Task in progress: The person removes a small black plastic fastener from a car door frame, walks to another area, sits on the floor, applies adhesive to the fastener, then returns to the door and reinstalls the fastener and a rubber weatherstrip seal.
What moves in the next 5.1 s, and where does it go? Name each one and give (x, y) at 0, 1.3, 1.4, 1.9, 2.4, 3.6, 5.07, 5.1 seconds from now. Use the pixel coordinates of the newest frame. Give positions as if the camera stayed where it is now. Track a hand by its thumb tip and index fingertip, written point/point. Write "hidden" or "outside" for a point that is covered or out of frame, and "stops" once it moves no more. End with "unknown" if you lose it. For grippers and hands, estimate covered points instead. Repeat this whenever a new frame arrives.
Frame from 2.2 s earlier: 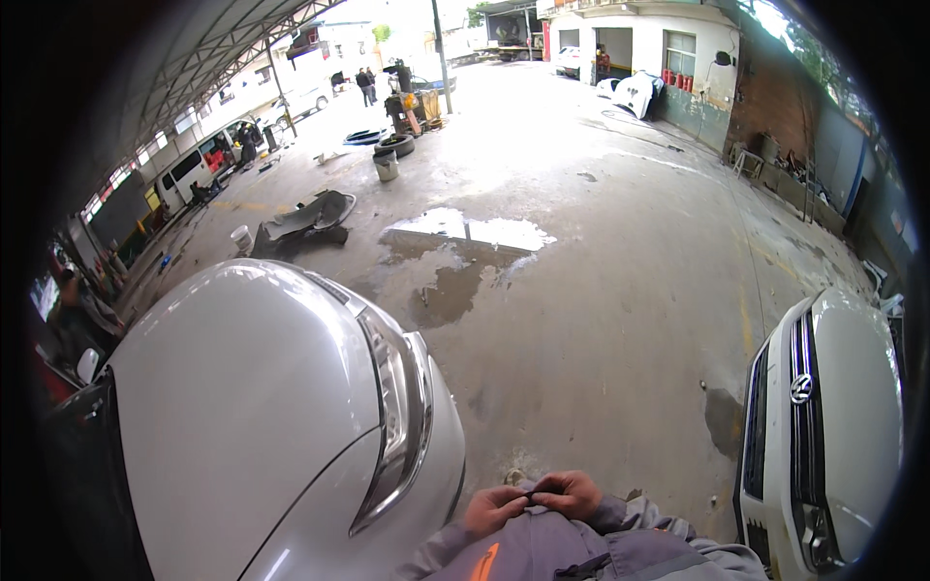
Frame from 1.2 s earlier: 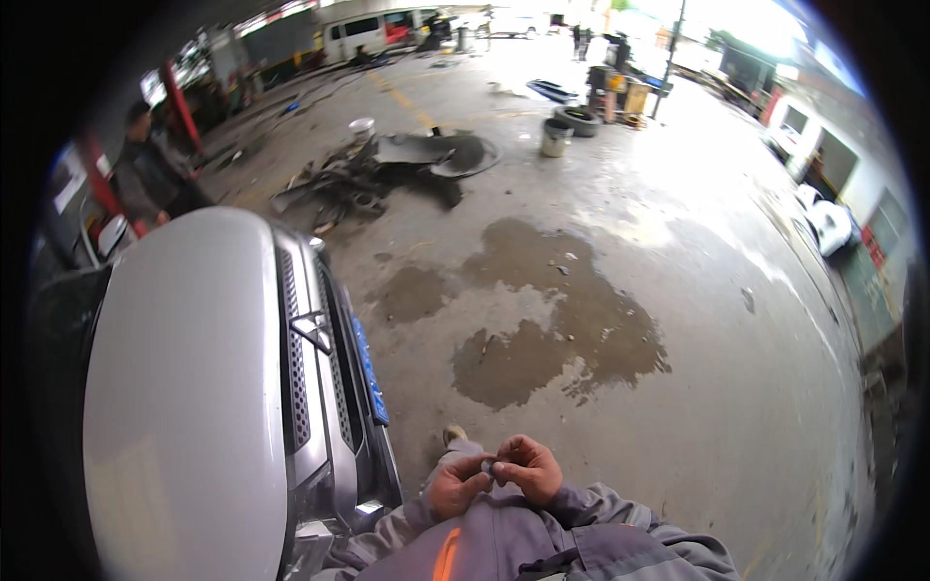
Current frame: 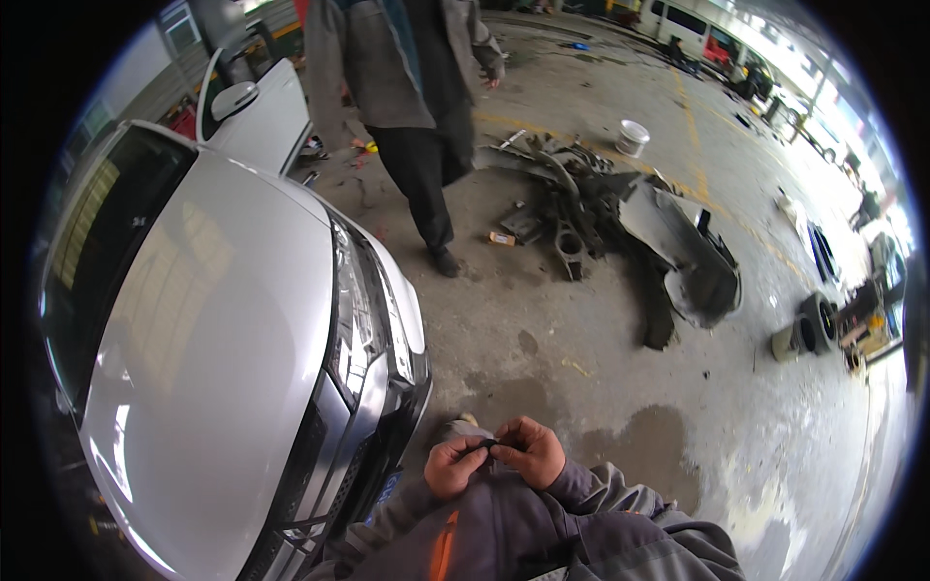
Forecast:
small round black plastic fastener: (488, 443) (422, 132) (410, 127) (362, 98) (379, 105) (392, 123) (410, 130) (411, 129)
white glue bottle with red band: hidden (415, 155) (415, 155) (415, 155) (415, 155) (419, 110) (432, 127) (429, 126)
left hand: (483, 450)/(494, 444) (418, 132)/(419, 133) (406, 128)/(407, 128) (359, 98)/(359, 99) (376, 105)/(376, 106) (390, 123)/(391, 123) (408, 129)/(410, 129) (409, 128)/(412, 128)
right hand: (496, 450)/(499, 434) (483, 146)/(482, 151) (461, 139)/(461, 143) (408, 101)/(409, 106) (416, 120)/(417, 123) (419, 112)/(420, 108) (438, 125)/(436, 128) (435, 124)/(432, 126)

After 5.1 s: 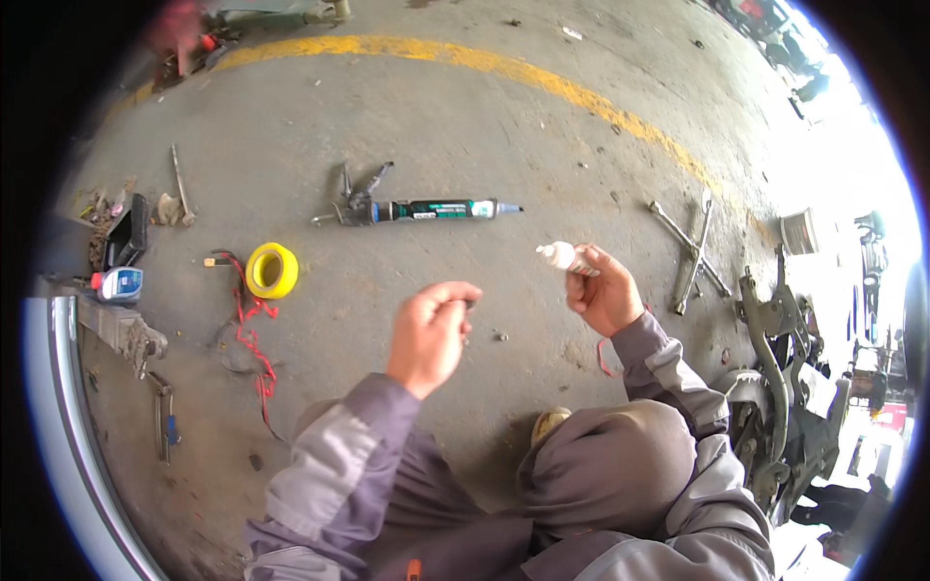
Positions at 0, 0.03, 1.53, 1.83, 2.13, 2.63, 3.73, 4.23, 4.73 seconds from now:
small round black plastic fastener: (471, 302) (476, 296) hidden hidden hidden (425, 267) (445, 280) (481, 285) (505, 302)
white glue bottle with red band: (568, 259) (559, 259) (488, 272) (491, 277) (501, 269) (619, 279) (665, 249) (625, 244) (549, 301)
left hand: (455, 300)/(466, 290) (466, 295)/(475, 284) (489, 273)/(480, 261) (511, 288)/(486, 264) (483, 266)/(479, 254) (430, 272)/(431, 245) (436, 288)/(443, 278) (473, 285)/(485, 283) (491, 299)/(513, 298)
right hand: (594, 250)/(582, 261) (587, 247)/(572, 261) (516, 288)/(505, 273) (529, 274)/(510, 269) (531, 270)/(527, 250) (608, 271)/(620, 272) (629, 267)/(642, 262) (637, 238)/(636, 236) (544, 306)/(567, 285)

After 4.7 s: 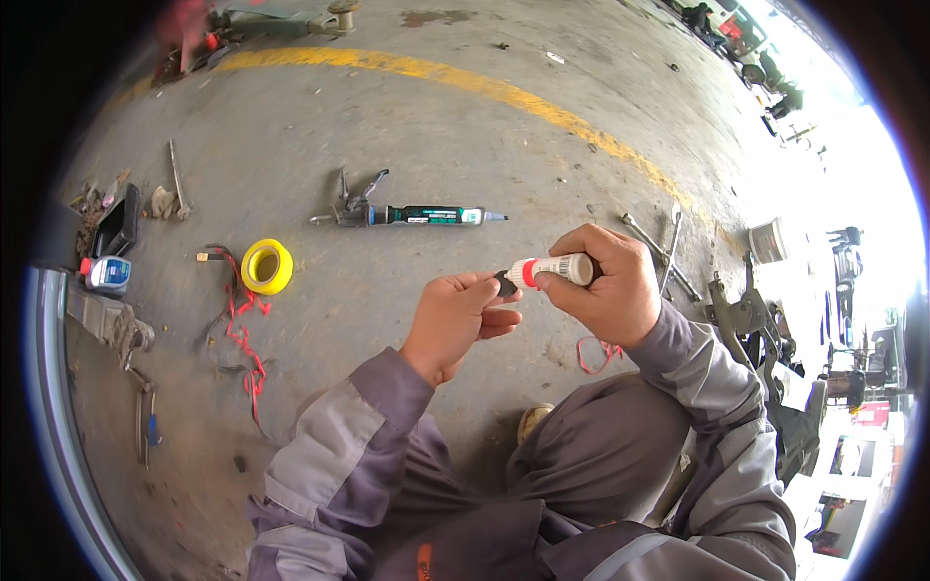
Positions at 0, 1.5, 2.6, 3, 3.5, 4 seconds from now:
small round black plastic fastener: (504, 285) (440, 261) (488, 283) (496, 287) stops
white glue bottle with red band: (549, 272) (791, 245) (555, 278) (544, 279) (537, 277) (573, 296)
left hand: (492, 280)/(510, 282) (424, 268)/(427, 266) (480, 283)/(486, 277) stops
right hand: (544, 277)/(563, 260) (687, 249)/(684, 240) (558, 284)/(564, 274) (543, 291)/(555, 270) (539, 287)/(554, 270) (546, 293)/(569, 275)

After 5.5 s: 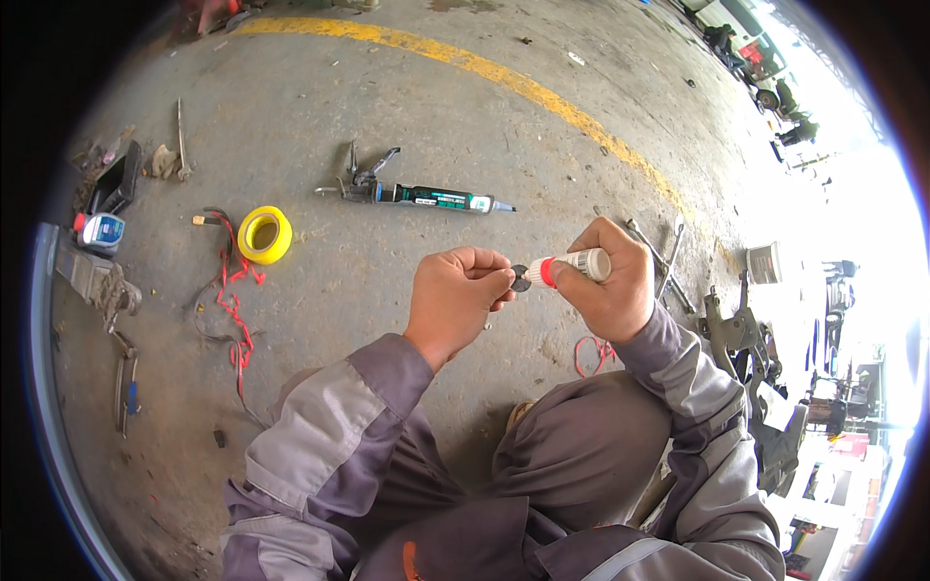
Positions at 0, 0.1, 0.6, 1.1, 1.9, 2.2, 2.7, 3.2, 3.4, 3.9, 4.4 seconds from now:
small round black plastic fastener: (519, 277) (518, 278) (525, 272) (527, 266) (525, 264) (525, 258) (517, 264) (519, 264) (519, 262) (525, 266) (529, 265)
white glue bottle with red band: (567, 269) (565, 270) (573, 265) (589, 257) (598, 256) (596, 251) (577, 265) (580, 267) (619, 259) (594, 265) (599, 273)
left hand: (509, 272)/(508, 272) (511, 272)/(509, 270) (520, 279)/(518, 259) (524, 284)/(525, 253) (511, 269)/(528, 249) (509, 256)/(536, 246) (511, 260)/(532, 267) (513, 270)/(519, 281) (508, 268)/(514, 282) (513, 271)/(521, 283) (518, 271)/(525, 284)
right hand: (556, 267)/(580, 264) (554, 270)/(579, 266) (563, 265)/(587, 259) (590, 259)/(598, 250) (601, 265)/(608, 253) (598, 261)/(606, 249) (577, 275)/(591, 254) (577, 277)/(592, 255) (620, 268)/(633, 243) (595, 272)/(619, 261) (588, 276)/(614, 265)

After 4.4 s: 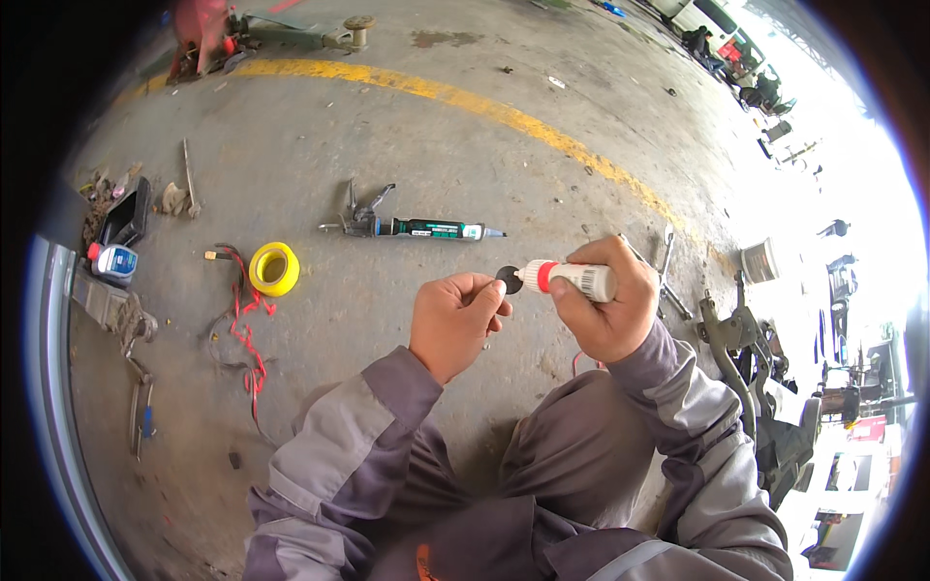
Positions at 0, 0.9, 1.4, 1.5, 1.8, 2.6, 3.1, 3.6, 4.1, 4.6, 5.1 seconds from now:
white glue bottle with red band: (565, 279) (558, 273) (558, 273) (556, 275) (555, 273) (555, 277) (552, 280) (546, 291) (540, 300) stops
right hand: (556, 283)/(578, 270) (550, 274)/(570, 266) (550, 275)/(570, 265) (548, 277)/(567, 266) (547, 277)/(566, 266) (545, 277)/(566, 267) (546, 284)/(563, 269) (541, 297)/(557, 281) (534, 312)/(547, 290) (533, 320)/(543, 303) (540, 317)/(544, 297)

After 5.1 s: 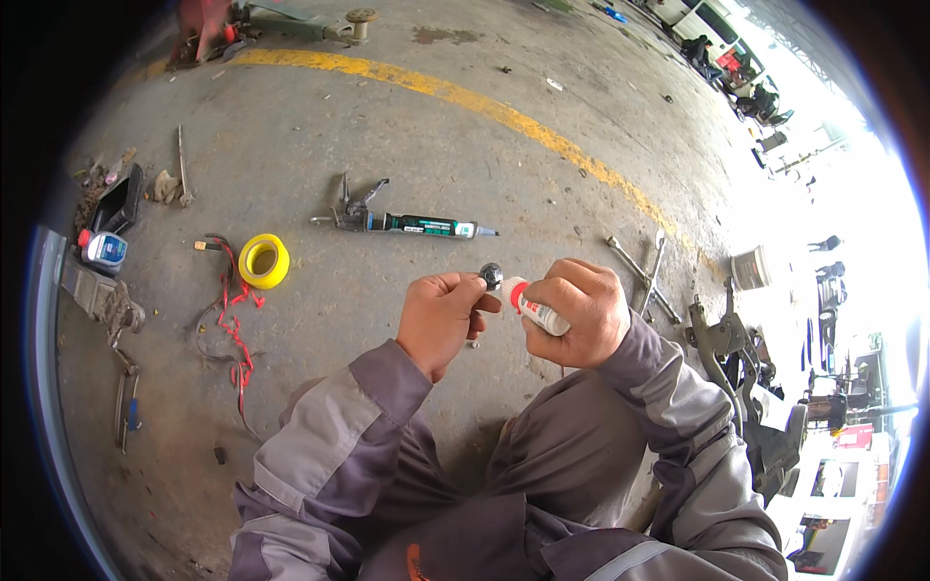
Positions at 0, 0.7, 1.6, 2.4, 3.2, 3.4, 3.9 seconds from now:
white glue bottle with red band: (533, 305) (535, 296) (538, 292) (540, 285) (539, 287) (537, 292) (545, 287)
right hand: (535, 316)/(541, 296) (539, 314)/(537, 288) (540, 306)/(541, 278) (540, 298)/(543, 274) (545, 299)/(547, 277) stops

